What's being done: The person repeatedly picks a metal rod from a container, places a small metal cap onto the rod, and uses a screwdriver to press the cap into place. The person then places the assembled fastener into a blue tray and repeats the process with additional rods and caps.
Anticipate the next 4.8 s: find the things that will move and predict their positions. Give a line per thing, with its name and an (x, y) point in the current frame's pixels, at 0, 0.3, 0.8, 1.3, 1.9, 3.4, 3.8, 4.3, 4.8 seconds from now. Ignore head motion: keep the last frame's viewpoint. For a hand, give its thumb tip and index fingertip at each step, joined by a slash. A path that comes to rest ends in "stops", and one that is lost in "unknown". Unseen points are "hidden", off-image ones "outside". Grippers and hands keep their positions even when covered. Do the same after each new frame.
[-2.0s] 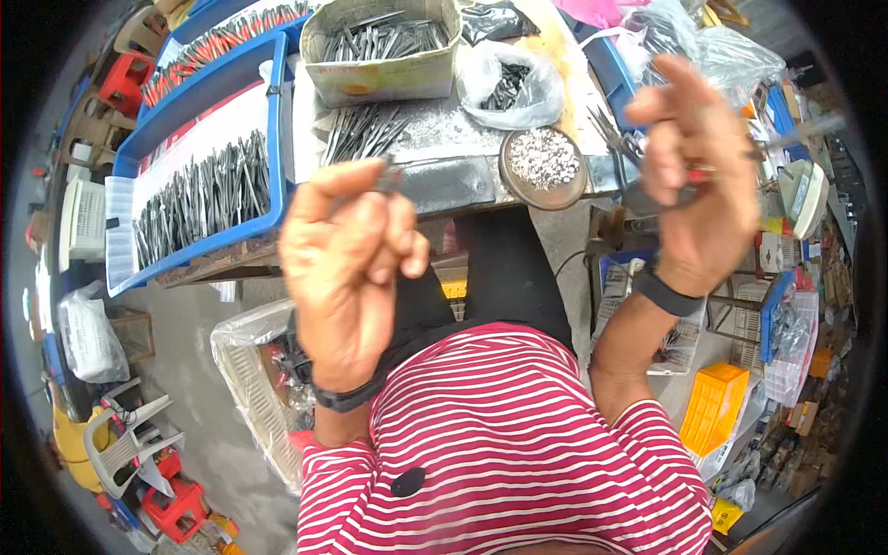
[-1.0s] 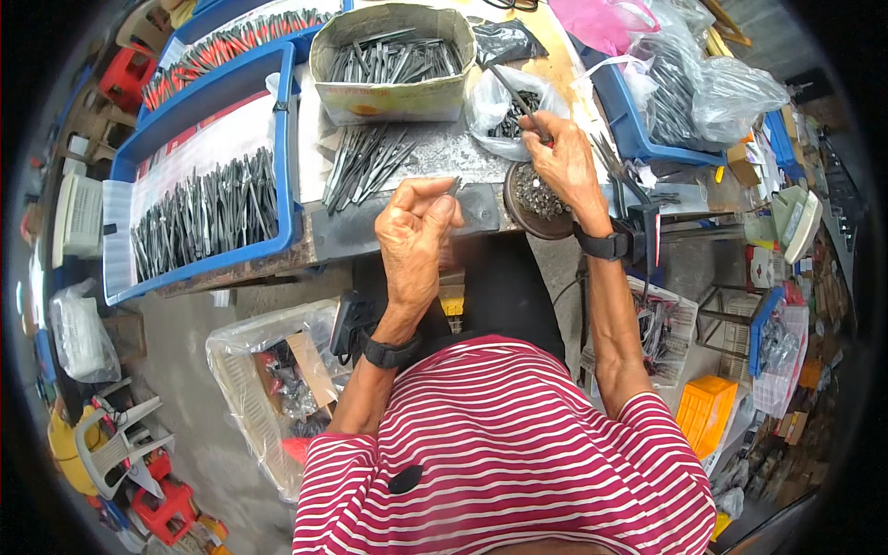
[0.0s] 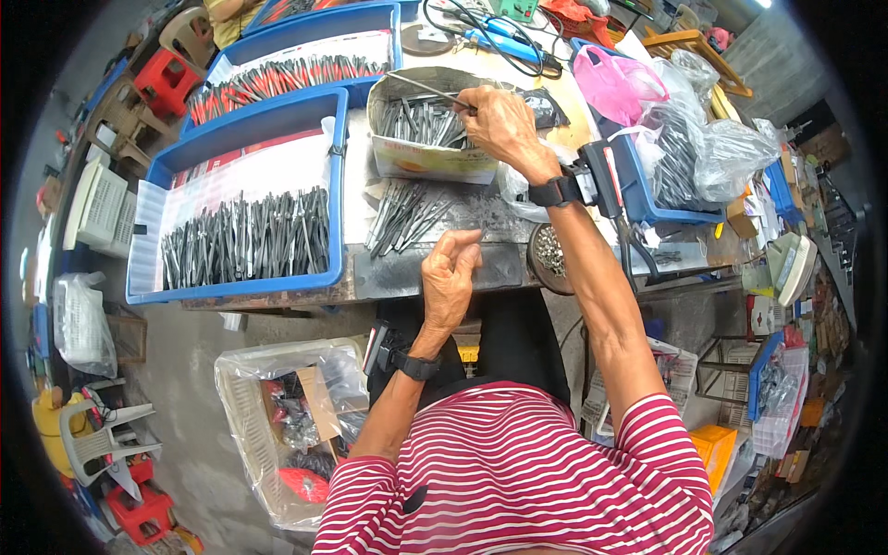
black-handled screwdriver: (452, 99) (530, 108) (568, 184) (544, 172) (533, 174) (584, 241) (582, 247) stops
slim dark metal rod: (479, 236) (477, 235) (483, 241) (483, 240) (487, 241) (514, 267) (517, 275) stops
left hand: (476, 246)/(478, 235) (473, 247)/(477, 237) (478, 251)/(482, 240) (477, 252)/(481, 241) (481, 252)/(485, 241) (509, 277)/(508, 264) stops
right hand: (467, 110)/(460, 103) (525, 124)/(524, 123) (549, 196)/(546, 196) (545, 188)/(546, 183) (533, 195)/(544, 191) (543, 232)/(537, 231) (541, 240)/(535, 242) stops

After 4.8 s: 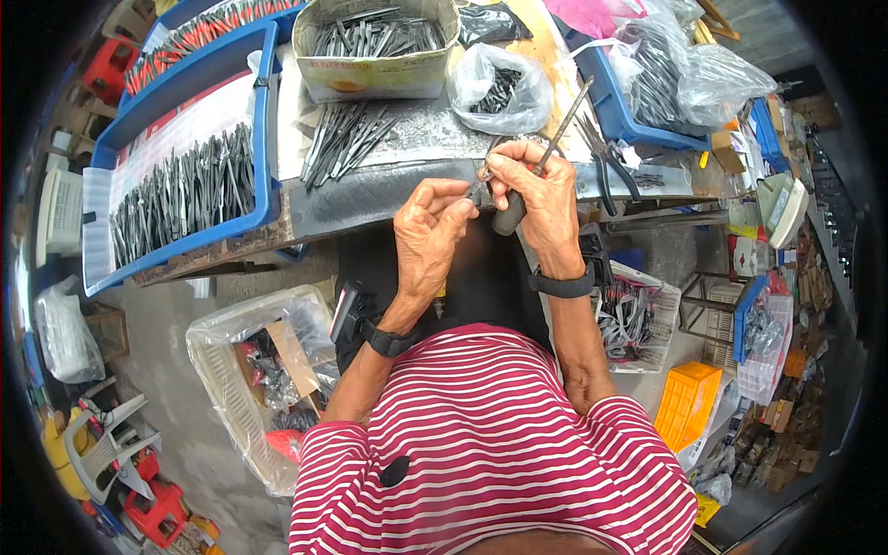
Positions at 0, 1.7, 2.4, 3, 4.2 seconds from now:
black-handled screwdriver: (542, 162) (534, 157) (589, 102) (633, 112) (530, 156)
slim dark metal rod: (475, 193) (466, 174) (462, 166) stops
small metal cap: (483, 173) (476, 165) (474, 155) (476, 161) hidden
left hand: (469, 202)/(465, 188) (461, 181)/(463, 166) (460, 178)/(456, 166) (463, 180)/(460, 170) (465, 182)/(463, 167)
right hand: (495, 156)/(491, 157) (480, 149)/(484, 151) (574, 99)/(560, 79) (558, 104)/(552, 72) (501, 174)/(495, 157)

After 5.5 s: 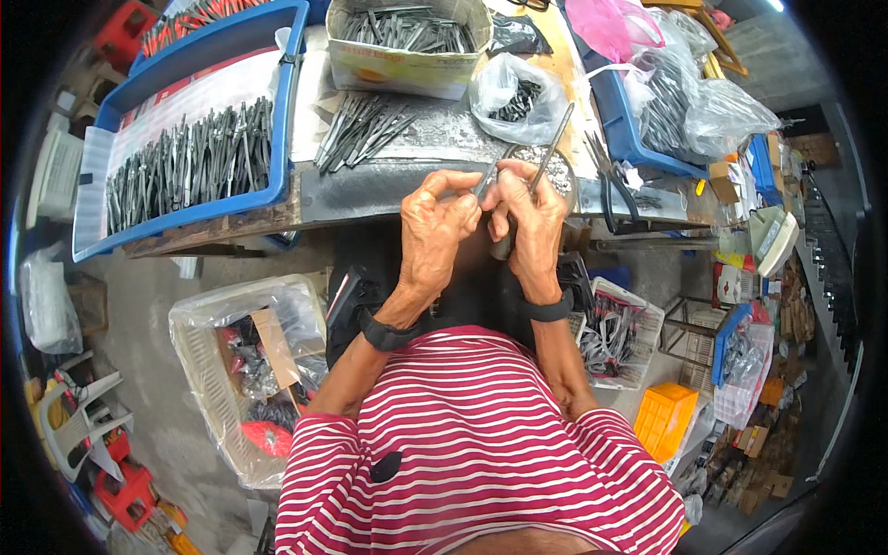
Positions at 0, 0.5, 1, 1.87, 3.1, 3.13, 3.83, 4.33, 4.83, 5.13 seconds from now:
black-handled screwdriver: (536, 180) (518, 190) (514, 174) (522, 195) (575, 204) (578, 203) (568, 208) (542, 212) (543, 215) (548, 219)
slim dark metal rod: hidden hidden hidden hidden hidden hidden hidden (403, 9) (451, 111) (476, 173)
left hand: (476, 198)/(481, 181) (481, 207)/(487, 192) (475, 201)/(482, 189) (381, 123)/(385, 112) (371, 27)/(378, 23) (367, 28)/(375, 25) (362, 27)/(369, 28) (365, 19)/(381, 11) (437, 122)/(451, 109) (462, 179)/(472, 172)
right hand: (506, 176)/(498, 169) (495, 189)/(495, 199) (496, 177)/(483, 205) (502, 199)/(496, 215) (555, 204)/(547, 216) (560, 202)/(551, 213) (550, 218)/(555, 195) (527, 224)/(539, 204) (529, 231)/(539, 211) (532, 233)/(537, 215)

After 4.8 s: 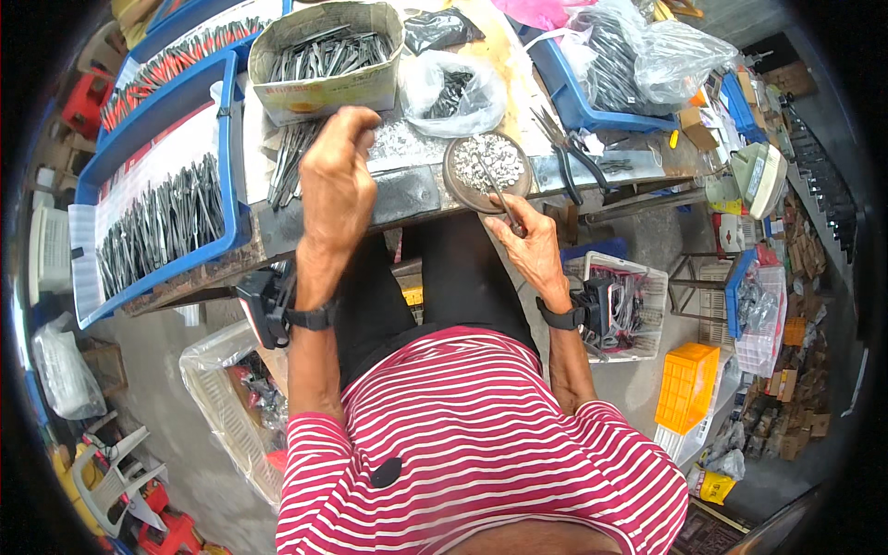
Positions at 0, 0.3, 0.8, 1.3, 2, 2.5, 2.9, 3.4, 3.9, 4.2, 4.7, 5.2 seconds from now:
black-handled screwdriver: (502, 203) (508, 205) (520, 215) (526, 213) (530, 215) (524, 220) (513, 213) (504, 211) (495, 200) (490, 198) (483, 192) (478, 198)
slim dark metal rod: (372, 125) (415, 178) (443, 203) (460, 211) (473, 207) (476, 203) (456, 199) (447, 204) (441, 207) (439, 207) (436, 209) (433, 213)
left hand: (362, 139)/(371, 123) (402, 186)/(411, 177) (433, 211)/(442, 207) (449, 218)/(458, 212) (465, 215)/(473, 211) (476, 220)/(476, 207) (461, 215)/(461, 198) (451, 219)/(451, 203) (434, 213)/(443, 206) (431, 215)/(438, 209) (432, 216)/(436, 212) (430, 219)/(433, 214)
right hand: (491, 222)/(498, 200) (494, 223)/(497, 204) (496, 216)/(495, 206) (498, 207)/(498, 204) (501, 205)/(500, 203) (489, 216)/(485, 215) (477, 217)/(474, 213) (464, 216)/(462, 213) (457, 204)/(451, 196) (454, 207)/(445, 194) (449, 207)/(450, 194) (445, 209)/(450, 200)

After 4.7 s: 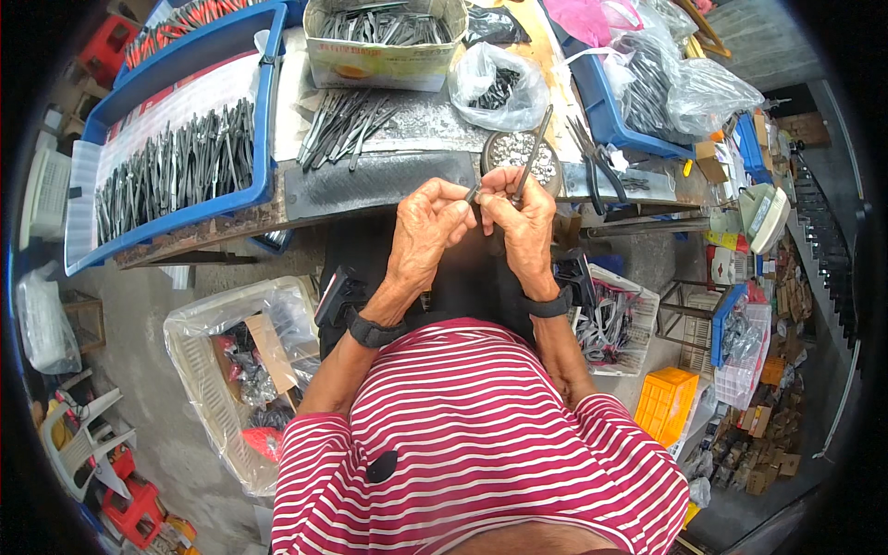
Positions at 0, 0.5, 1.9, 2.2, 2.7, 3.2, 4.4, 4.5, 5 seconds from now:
black-handled screwdriver: (520, 187) (514, 192) (537, 192) (582, 205) (555, 209) (542, 206) (560, 211) (552, 207) (522, 207)
right hand: (485, 196)/(487, 183) (480, 198)/(485, 190) (508, 192)/(506, 178) (555, 194)/(551, 184) (530, 210)/(540, 185) (524, 213)/(538, 191) (533, 196)/(534, 198) (515, 200)/(515, 201) (474, 202)/(482, 192)

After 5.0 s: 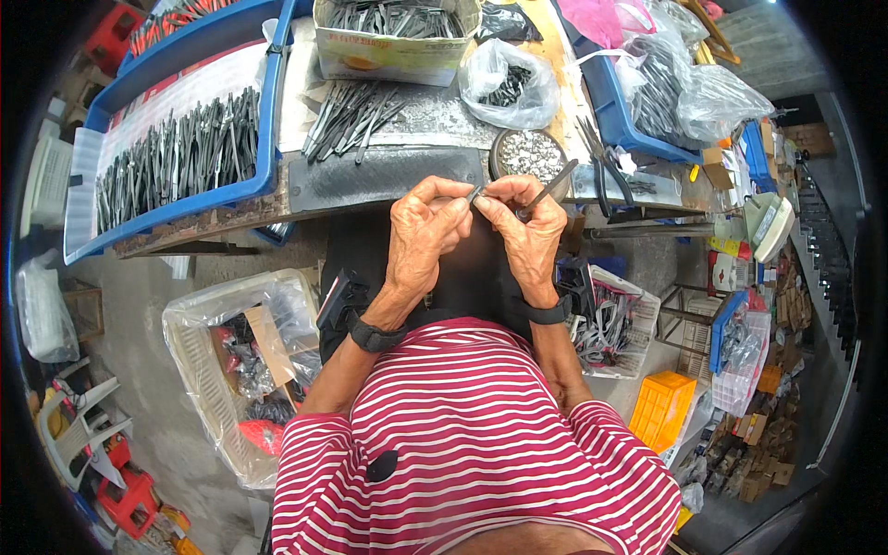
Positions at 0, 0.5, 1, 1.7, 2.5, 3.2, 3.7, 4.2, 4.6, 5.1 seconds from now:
black-handled screwdriver: (530, 207) (534, 199) (511, 187) (503, 173) (502, 78) (497, 70) (497, 69) (515, 72) (545, 86) (537, 140)
slim dark metal rod: (473, 196) (473, 197) (454, 180) (448, 177) (446, 183) (445, 188) (446, 188) (446, 189) (455, 189) (453, 185)
left hand: (463, 202)/(470, 193) (460, 204)/(468, 195) (449, 186)/(456, 175) (441, 181)/(447, 171) (443, 186)/(447, 175) (444, 192)/(450, 181) unknown
right hand: (482, 200)/(490, 190) (480, 200)/(496, 180) (467, 175)/(476, 149) (462, 168)/(463, 150) (500, 91)/(505, 94) (489, 88)/(499, 77) (493, 87)/(503, 81) (513, 93)/(512, 91) (515, 88)/(519, 86) (491, 142)/(491, 122)

